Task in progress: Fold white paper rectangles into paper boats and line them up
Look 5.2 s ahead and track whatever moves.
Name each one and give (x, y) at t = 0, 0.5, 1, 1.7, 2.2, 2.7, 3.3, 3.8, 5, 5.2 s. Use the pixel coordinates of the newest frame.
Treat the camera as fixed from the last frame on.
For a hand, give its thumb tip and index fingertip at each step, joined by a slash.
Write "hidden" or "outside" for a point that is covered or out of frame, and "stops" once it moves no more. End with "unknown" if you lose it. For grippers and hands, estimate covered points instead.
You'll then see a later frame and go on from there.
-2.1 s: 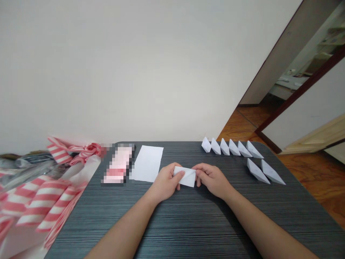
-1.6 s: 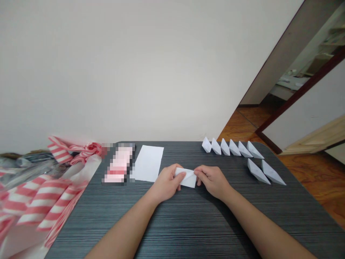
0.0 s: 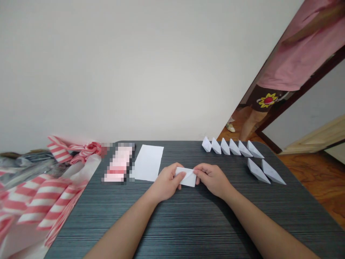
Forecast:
folded white paper: (187, 177) (187, 177) (188, 179) (187, 179) (187, 178) (186, 177) (188, 173) (188, 174) (191, 170) (188, 173)
left hand: (186, 173)/(186, 174) (186, 174)/(186, 174) (187, 174)/(186, 174) (186, 173)/(186, 176) (188, 174)/(186, 174) (188, 175)/(185, 170) (187, 174)/(185, 167) (188, 175)/(186, 167) (182, 167)/(188, 167) (188, 174)/(189, 178)

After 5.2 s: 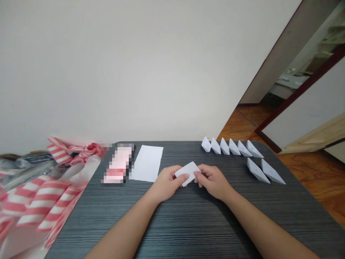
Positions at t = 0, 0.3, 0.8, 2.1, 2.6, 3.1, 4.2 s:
right hand: (196, 173)/(195, 180) (195, 173)/(189, 171) (196, 177)/(187, 172) (195, 172)/(196, 183) (195, 170)/(196, 183) (194, 173)/(197, 185) (193, 177)/(193, 184)

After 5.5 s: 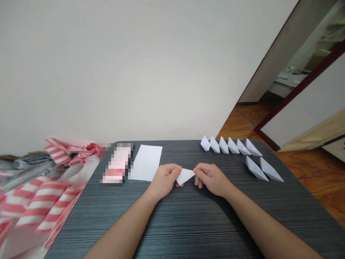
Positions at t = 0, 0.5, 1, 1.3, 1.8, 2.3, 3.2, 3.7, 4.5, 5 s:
left hand: (182, 167)/(185, 177) (182, 166)/(185, 178) (182, 166)/(185, 175) (185, 170)/(186, 169) (186, 171)/(188, 173) (188, 174)/(190, 173) (187, 173)/(183, 173) (189, 176)/(186, 182) (188, 177)/(186, 183) (183, 167)/(186, 177)
right hand: (195, 170)/(197, 181) (195, 170)/(197, 179) (196, 170)/(196, 178) (196, 170)/(198, 179) (194, 174)/(190, 170) (195, 171)/(190, 172) (193, 172)/(192, 175) (192, 175)/(194, 178) (192, 173)/(192, 177) (195, 168)/(198, 176)

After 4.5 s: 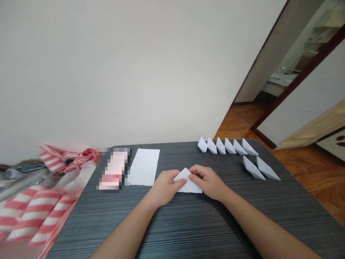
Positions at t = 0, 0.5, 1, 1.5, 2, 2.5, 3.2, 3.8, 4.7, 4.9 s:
folded white paper: (188, 182) (188, 176) (187, 177) (183, 177) (182, 179) (185, 174) (186, 178) (186, 177) (186, 174) (186, 174)
left hand: (186, 179)/(185, 186) (181, 170)/(184, 180) (183, 173)/(185, 180) (182, 172)/(183, 174) (184, 174)/(185, 178) (188, 181)/(187, 167) (187, 179)/(187, 175) (186, 177)/(186, 175) (183, 173)/(182, 171) (183, 172)/(183, 171)
right hand: (190, 175)/(190, 179) (193, 171)/(196, 178) (192, 172)/(195, 180) (190, 187)/(187, 175) (191, 181)/(190, 181) (193, 172)/(193, 176) (192, 174)/(191, 171) (190, 178)/(193, 185) (191, 175)/(193, 181) (192, 175)/(193, 181)

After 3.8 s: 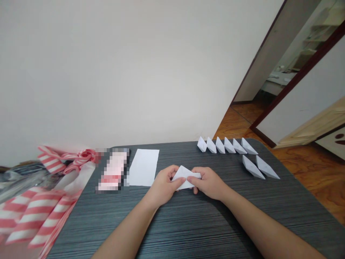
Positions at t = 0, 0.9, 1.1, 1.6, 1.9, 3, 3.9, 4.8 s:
folded white paper: (185, 178) (185, 174) (185, 174) (185, 174) (184, 177) (181, 176) (186, 180) (191, 187)
right hand: (190, 179)/(192, 185) (191, 175)/(192, 181) (191, 175)/(193, 182) (191, 175)/(193, 182) (189, 178)/(192, 185) (192, 172)/(195, 181) (195, 176)/(187, 173) (191, 179)/(185, 172)

